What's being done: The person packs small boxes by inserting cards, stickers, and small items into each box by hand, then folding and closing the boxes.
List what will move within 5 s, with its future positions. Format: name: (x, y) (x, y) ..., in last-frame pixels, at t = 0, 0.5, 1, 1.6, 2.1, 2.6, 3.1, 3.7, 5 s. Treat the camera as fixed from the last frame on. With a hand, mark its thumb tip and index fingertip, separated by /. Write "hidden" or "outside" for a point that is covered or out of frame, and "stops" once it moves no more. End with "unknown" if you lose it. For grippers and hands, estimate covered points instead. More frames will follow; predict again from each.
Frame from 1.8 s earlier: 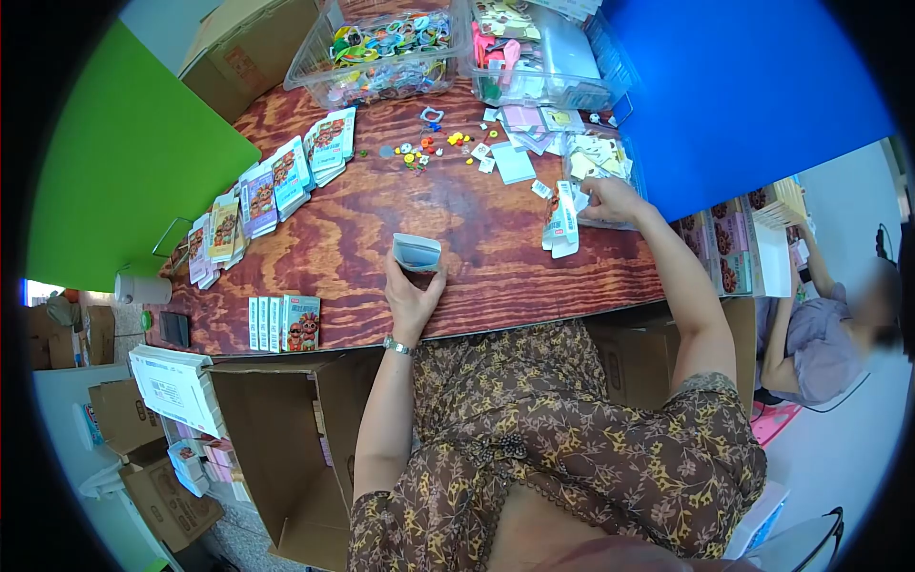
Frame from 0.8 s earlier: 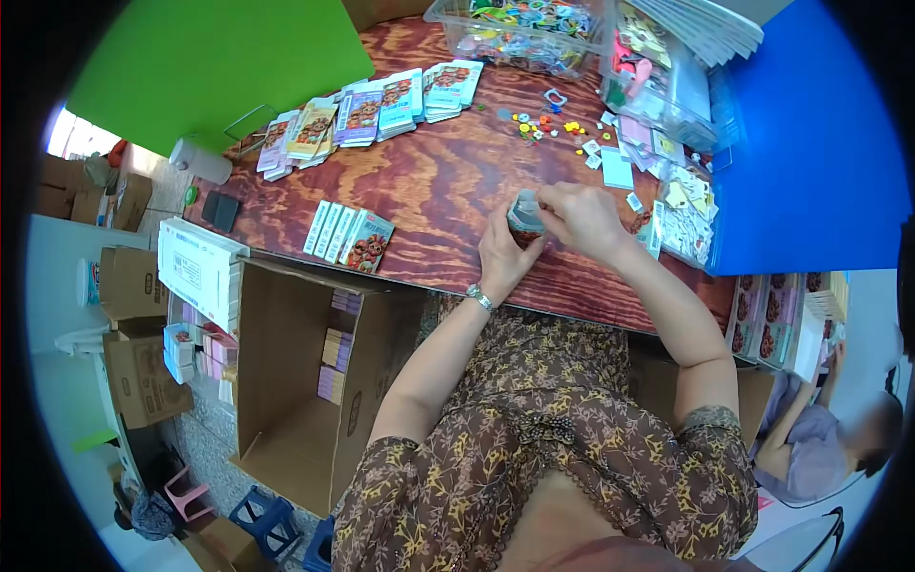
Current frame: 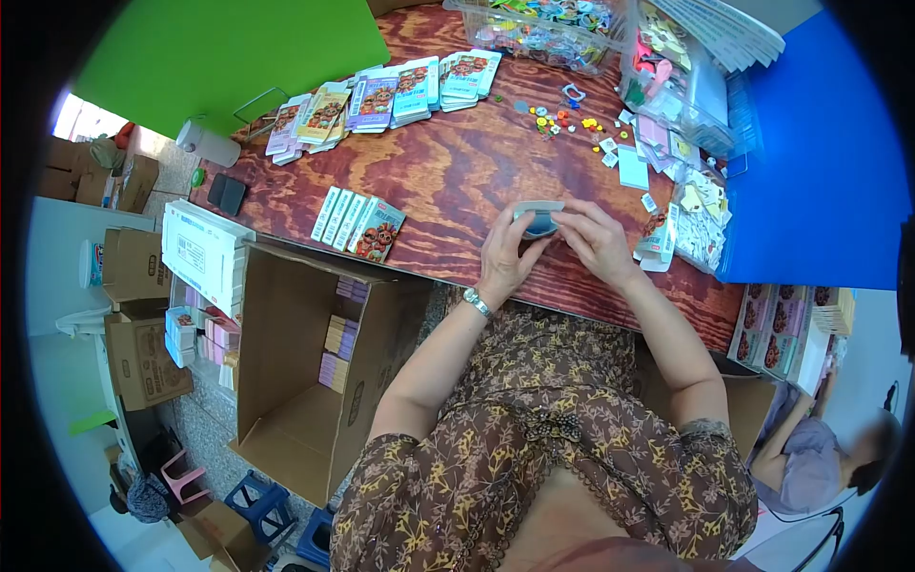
teal printed small box: (538, 220) (538, 221) (533, 227) (526, 224) (538, 227) (511, 208) (401, 227) (394, 238) (394, 238)
teal printed small box: (658, 239) (658, 239) (658, 239) (658, 239) (658, 239) (658, 239) (655, 246) (572, 272) (534, 212)
light blue card pad: (632, 167) (632, 167) (632, 167) (632, 167) (632, 167) (632, 167) (632, 167) (632, 167) (558, 199)
left hand: (542, 239)/(526, 207) (526, 231)/(527, 215) (523, 233)/(519, 216) (520, 232)/(508, 210) (524, 234)/(524, 215) (501, 221)/(503, 202) (394, 228)/(407, 196) (566, 320)/(580, 213) (556, 229)/(525, 201)
right hand: (561, 230)/(557, 216) (556, 213)/(549, 200) (548, 222)/(541, 212) (546, 234)/(537, 225) (563, 232)/(548, 205) (568, 232)/(555, 201) (678, 252)/(653, 231) (592, 267)/(567, 248) (593, 202)/(586, 186)

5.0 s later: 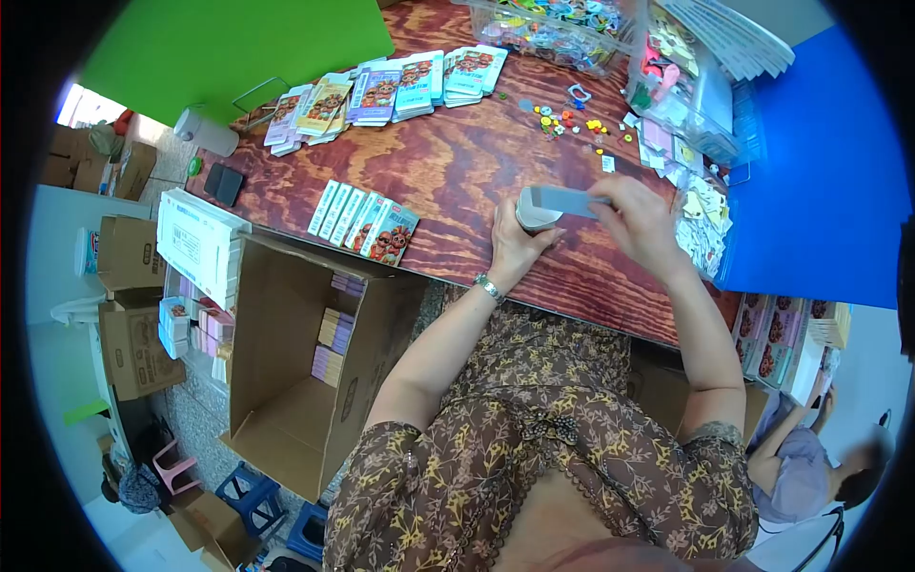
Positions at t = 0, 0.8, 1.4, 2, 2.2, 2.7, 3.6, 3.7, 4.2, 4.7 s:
light blue card pad: (563, 202) (525, 209) (531, 202) (522, 206) (524, 207) (526, 207) (537, 210) (538, 211) (544, 213) (537, 216)
blue plastic ring trinket: (579, 94) (579, 94) (579, 94) (579, 94) (577, 93) (530, 112) (537, 181) (538, 182) hidden hidden
left hand: (557, 231)/(527, 201) (550, 232)/(516, 199) (547, 232)/(516, 194) (533, 228)/(500, 186) (531, 228)/(501, 185) (533, 233)/(503, 187) (554, 230)/(518, 184) (556, 232)/(520, 186) (562, 234)/(532, 195) (556, 235)/(528, 195)
right hand: (598, 207)/(592, 190) (561, 220)/(550, 209) (563, 214)/(554, 200) (581, 95)/(586, 76) (576, 98)/(585, 77) (525, 114)/(529, 99) (548, 187)/(535, 170) (550, 192)/(536, 173) (708, 199)/(709, 192) (683, 212)/(688, 203)

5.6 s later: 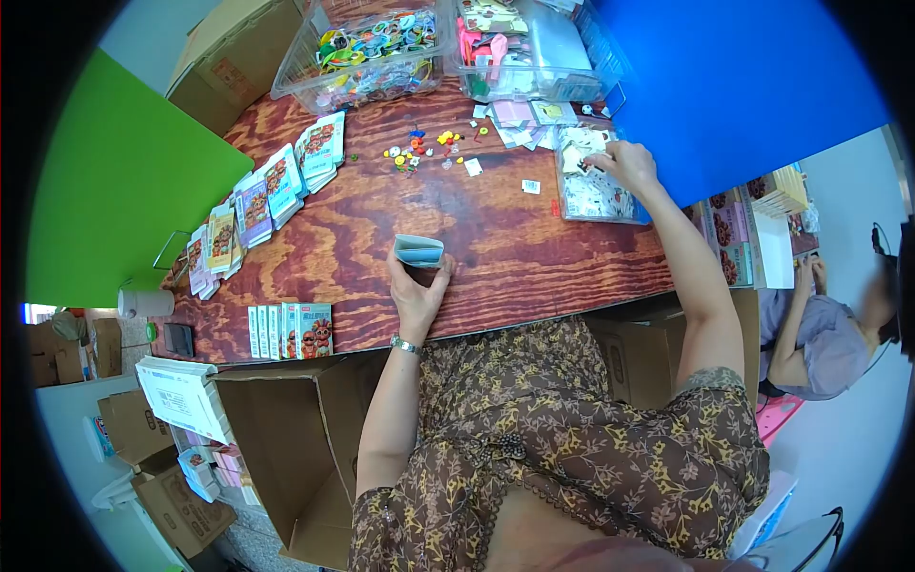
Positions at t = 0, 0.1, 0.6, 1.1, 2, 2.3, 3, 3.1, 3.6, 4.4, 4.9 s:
light blue card pad: (419, 255) (419, 255) (419, 255) (419, 255) (428, 247) (437, 245) (430, 248) (429, 247) (429, 249) hidden hidden
white sticker with red and black print: hidden (583, 172) (583, 172) (583, 172) (564, 168) (458, 214) (435, 256) stops
right hand: (590, 161)/(614, 167) (598, 160)/(618, 164) (620, 162)/(622, 151) (619, 172)/(619, 163) (551, 177)/(554, 180) (448, 231)/(448, 221) (523, 181)/(522, 177) (512, 175)/(506, 172) (466, 174)/(466, 164) (430, 251)/(415, 246) (438, 257)/(423, 236)

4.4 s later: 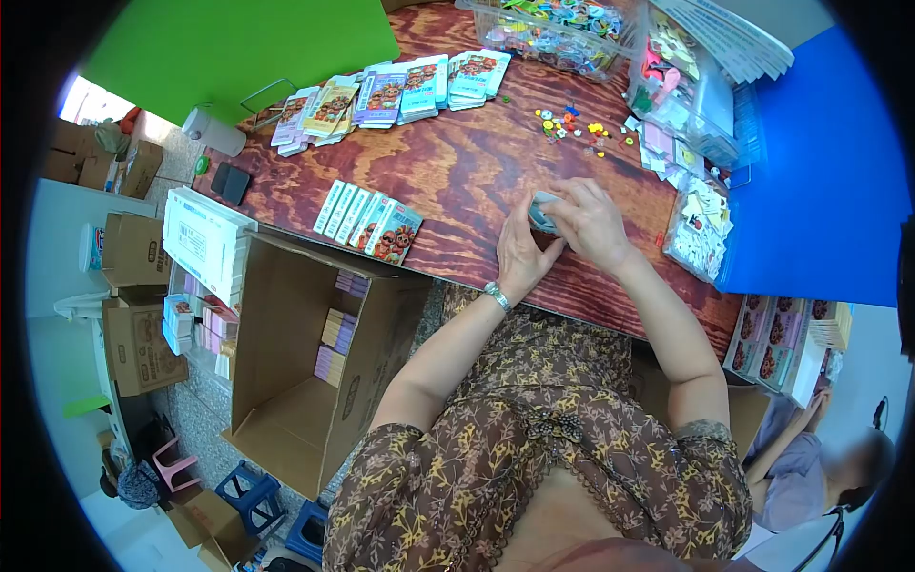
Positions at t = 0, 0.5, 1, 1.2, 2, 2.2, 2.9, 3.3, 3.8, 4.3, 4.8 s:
teal printed small box: (545, 214) (549, 216) (549, 216) (550, 216) (556, 220) (550, 228) (541, 231) (539, 232) (547, 237) (538, 234) (417, 220)
left hand: (560, 240)/(526, 192) (557, 242)/(528, 199) (555, 238)/(532, 197) (552, 238)/(533, 200) (539, 242)/(538, 209) (532, 241)/(533, 221) (531, 241)/(529, 226) (530, 240)/(524, 224) (533, 243)/(536, 228) (535, 245)/(539, 230) (429, 236)/(442, 199)
right hand: (557, 218)/(548, 206) (565, 227)/(566, 202) (561, 222)/(555, 207) (564, 222)/(564, 208) (573, 232)/(577, 217) (567, 236)/(566, 227) (559, 243)/(555, 230) (555, 238)/(551, 227) (560, 251)/(551, 227) (560, 251)/(551, 228) (493, 246)/(483, 217)

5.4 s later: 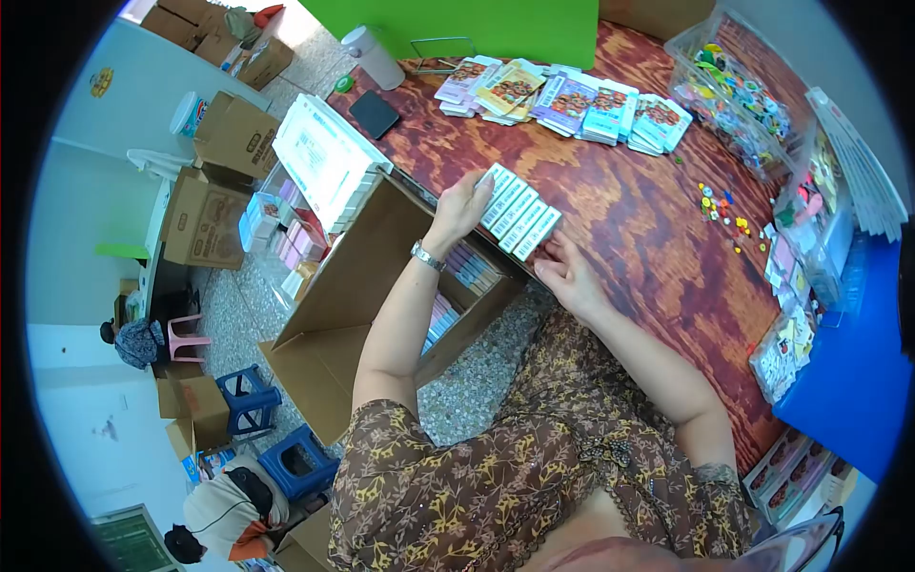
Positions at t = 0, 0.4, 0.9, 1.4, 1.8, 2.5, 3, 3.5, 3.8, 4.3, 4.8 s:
teal printed small box: (525, 227) (461, 178) stops
teal printed small box: (538, 236) (475, 185) stops
row of teal small boxes: (502, 200) (439, 161) stops
stack of flat blue box blanks: (609, 113) (609, 113) (609, 113) (609, 113) (612, 98) (632, 96) (627, 80) (728, 252) (709, 304) (745, 355) (745, 355)
blue printed small box: hidden hidden hidden hidden hidden hidden hidden hidden (665, 275) (686, 284) (719, 319)
left hand: (484, 176)/(482, 175) (424, 137)/(420, 153) (474, 108)/(462, 95) (592, 117)/(575, 98) (632, 133)/(602, 105) (622, 123)/(626, 89) (602, 109)/(607, 93) (662, 256)/(689, 231) (662, 308)/(679, 267) (674, 298)/(670, 243) (693, 325)/(709, 291)
right hand: (534, 263)/(550, 228) (475, 207)/(479, 183) (499, 227)/(507, 199) (569, 283)/(564, 256) (584, 303)/(576, 281) (605, 320)/(599, 299) (609, 331)/(604, 308) (703, 242)/(703, 232) (691, 269)/(691, 267) (701, 289)/(703, 281) (704, 334)/(717, 319)

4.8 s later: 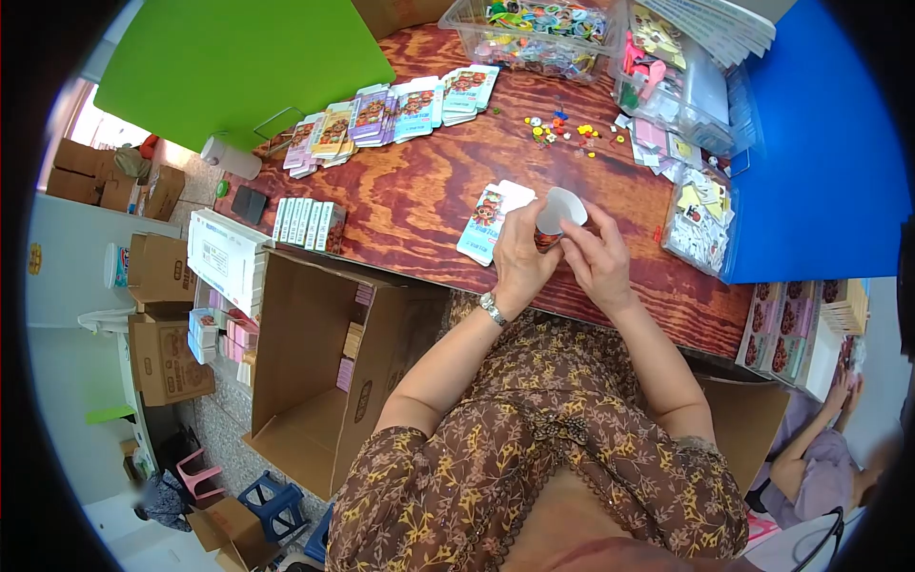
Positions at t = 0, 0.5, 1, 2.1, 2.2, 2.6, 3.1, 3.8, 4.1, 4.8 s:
blue printed small box: (558, 219) (566, 233) (558, 237) (581, 245) (578, 246) (620, 227) (633, 231) stops
blue printed small box: (485, 222) (485, 222) (485, 222) (485, 222) (485, 222) (485, 222) (508, 207) (544, 222) (550, 233) (533, 236)
left hand: (558, 242)/(542, 202) (573, 256)/(559, 219) (569, 258)/(539, 207) (590, 272)/(560, 211) (568, 254)/(529, 201) (524, 239)/(476, 186) (521, 236)/(472, 180) (551, 243)/(519, 202) (556, 257)/(543, 218) (550, 258)/(527, 205)
right hand: (564, 242)/(564, 221) (583, 233)/(577, 225) (577, 243)/(576, 233) (587, 245)/(590, 218) (605, 227)/(606, 203) (631, 198)/(630, 173) (553, 238)/(549, 211) (551, 243)/(551, 219) (571, 236)/(574, 215) (559, 240)/(558, 229)

